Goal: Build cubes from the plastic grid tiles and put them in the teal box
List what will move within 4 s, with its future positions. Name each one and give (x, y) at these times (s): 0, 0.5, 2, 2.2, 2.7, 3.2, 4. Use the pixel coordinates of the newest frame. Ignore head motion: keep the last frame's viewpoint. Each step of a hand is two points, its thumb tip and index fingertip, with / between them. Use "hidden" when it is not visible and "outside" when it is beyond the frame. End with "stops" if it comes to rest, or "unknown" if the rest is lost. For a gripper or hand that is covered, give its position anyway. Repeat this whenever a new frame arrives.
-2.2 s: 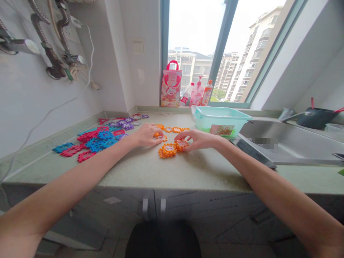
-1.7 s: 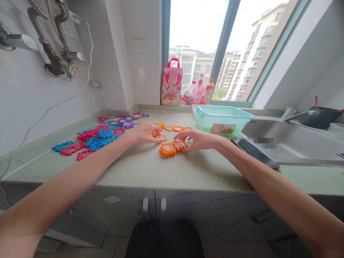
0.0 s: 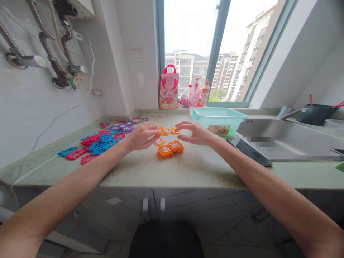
orange grid tile: (174, 130) (174, 130) (179, 135) (180, 136) hidden hidden hidden
orange grid tile: (167, 130) (167, 130) (167, 130) (167, 130) (167, 130) (167, 130) (185, 123)
orange grid tile: (159, 142) (159, 142) (161, 137) (161, 137) (165, 134) hidden hidden
left hand: (159, 137)/(163, 138) (151, 130)/(151, 117) (159, 142)/(160, 140) (159, 144)/(160, 142) (161, 143)/(163, 139) (155, 133)/(157, 125) (162, 135)/(161, 128)
right hand: (177, 137)/(173, 134) (179, 133)/(175, 123) (184, 138)/(180, 135) (184, 138)/(179, 136) (186, 132)/(181, 134) (177, 135)/(175, 130) (187, 130)/(184, 125)

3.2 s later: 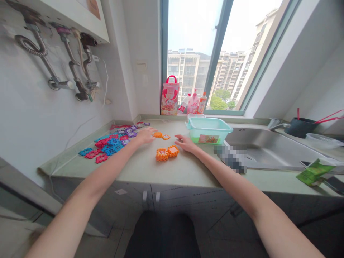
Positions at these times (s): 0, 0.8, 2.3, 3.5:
orange grid tile: (166, 137) (179, 134) (173, 143) hidden
left hand: (155, 138)/(157, 131) (160, 142)/(161, 135) (174, 148)/(173, 141) (161, 158)/(160, 153)
right hand: (173, 142)/(173, 137) (181, 139)/(179, 135) (180, 141)/(176, 139) (168, 158)/(165, 148)

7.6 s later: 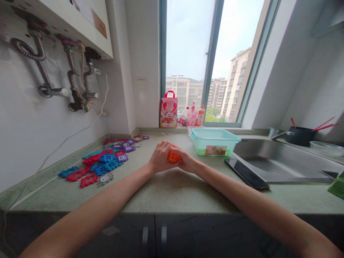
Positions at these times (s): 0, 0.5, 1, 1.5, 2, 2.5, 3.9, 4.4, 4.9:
stack of orange grid tiles: (174, 156) (175, 150) (199, 132) (230, 120) (219, 130) (219, 135) hidden hidden hidden
left hand: (179, 161)/(177, 150) (180, 162)/(176, 138) (176, 165)/(170, 144) (176, 164)/(169, 148) (176, 163)/(169, 150) (176, 163)/(169, 150) stops
right hand: (170, 149)/(167, 147) (174, 144)/(171, 142) (196, 125)/(195, 122) (224, 116)/(227, 113) (211, 133)/(215, 128) (211, 138)/(215, 137) (212, 138)/(216, 140) (214, 132)/(215, 133) (208, 128)/(206, 128)

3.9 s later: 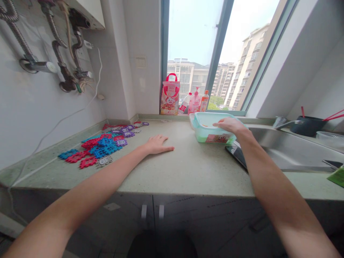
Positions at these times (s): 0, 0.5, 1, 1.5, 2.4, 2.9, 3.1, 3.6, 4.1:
stack of purple grid tiles: (128, 134) (128, 134) (128, 134) (128, 134) (131, 131) (133, 129) (137, 130) (148, 136) (152, 135)
left hand: (175, 148)/(168, 139) (175, 148)/(169, 139) (175, 149)/(169, 139) (175, 148)/(169, 139) (143, 134)/(131, 124) (138, 134)/(129, 131) (144, 135)/(138, 134) (151, 139)/(141, 133) (165, 142)/(154, 135)
right hand: (214, 125)/(217, 128) (216, 118)/(217, 120) (210, 114)/(209, 114) (176, 145)/(173, 141) (182, 145)/(179, 144) stops

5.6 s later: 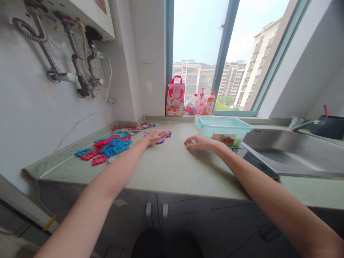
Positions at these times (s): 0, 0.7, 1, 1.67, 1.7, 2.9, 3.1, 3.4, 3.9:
stack of purple grid tiles: (161, 140) (158, 141) (158, 141) (169, 145) (169, 145) (165, 150) (165, 149) (165, 150) (168, 150)
left hand: (167, 133)/(169, 134) (162, 128)/(158, 124) (164, 126)/(160, 125) (176, 151)/(179, 144) (176, 152)/(179, 144) (159, 146)/(161, 141) (161, 151)/(164, 145) (163, 154)/(164, 147) (165, 154)/(165, 150)
right hand: (187, 147)/(184, 145) (187, 147)/(184, 145) (187, 146)/(184, 144) (181, 144)/(179, 135) (181, 143)/(179, 134) (187, 144)/(187, 144) (187, 144)/(188, 145) (184, 143)/(184, 138) (178, 151)/(180, 147)

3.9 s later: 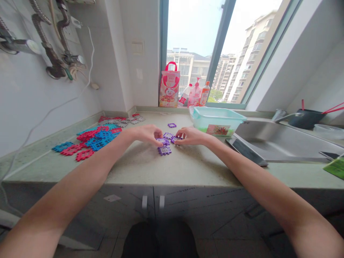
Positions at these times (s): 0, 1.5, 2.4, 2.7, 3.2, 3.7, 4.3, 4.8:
stack of purple grid tiles: (163, 142) (164, 138) (167, 139) (168, 139) stops
purple grid tile: (172, 125) (172, 125) (172, 125) (172, 125) (179, 135) (171, 133) hidden hidden
purple grid tile: (176, 138) (177, 128) hidden hidden hidden hidden hidden hidden
left hand: (161, 146)/(160, 142) (164, 145)/(162, 141) (162, 146)/(161, 140) (164, 147)/(162, 140) (164, 146)/(162, 140) (167, 146)/(165, 141) (166, 142)/(165, 136) (166, 141)/(165, 136)
right hand: (174, 143)/(175, 139) (175, 133)/(172, 127) (175, 127)/(172, 121) (173, 130)/(171, 122) (176, 138)/(175, 136) (169, 138)/(171, 133) (176, 141)/(173, 136) (176, 141)/(172, 137)

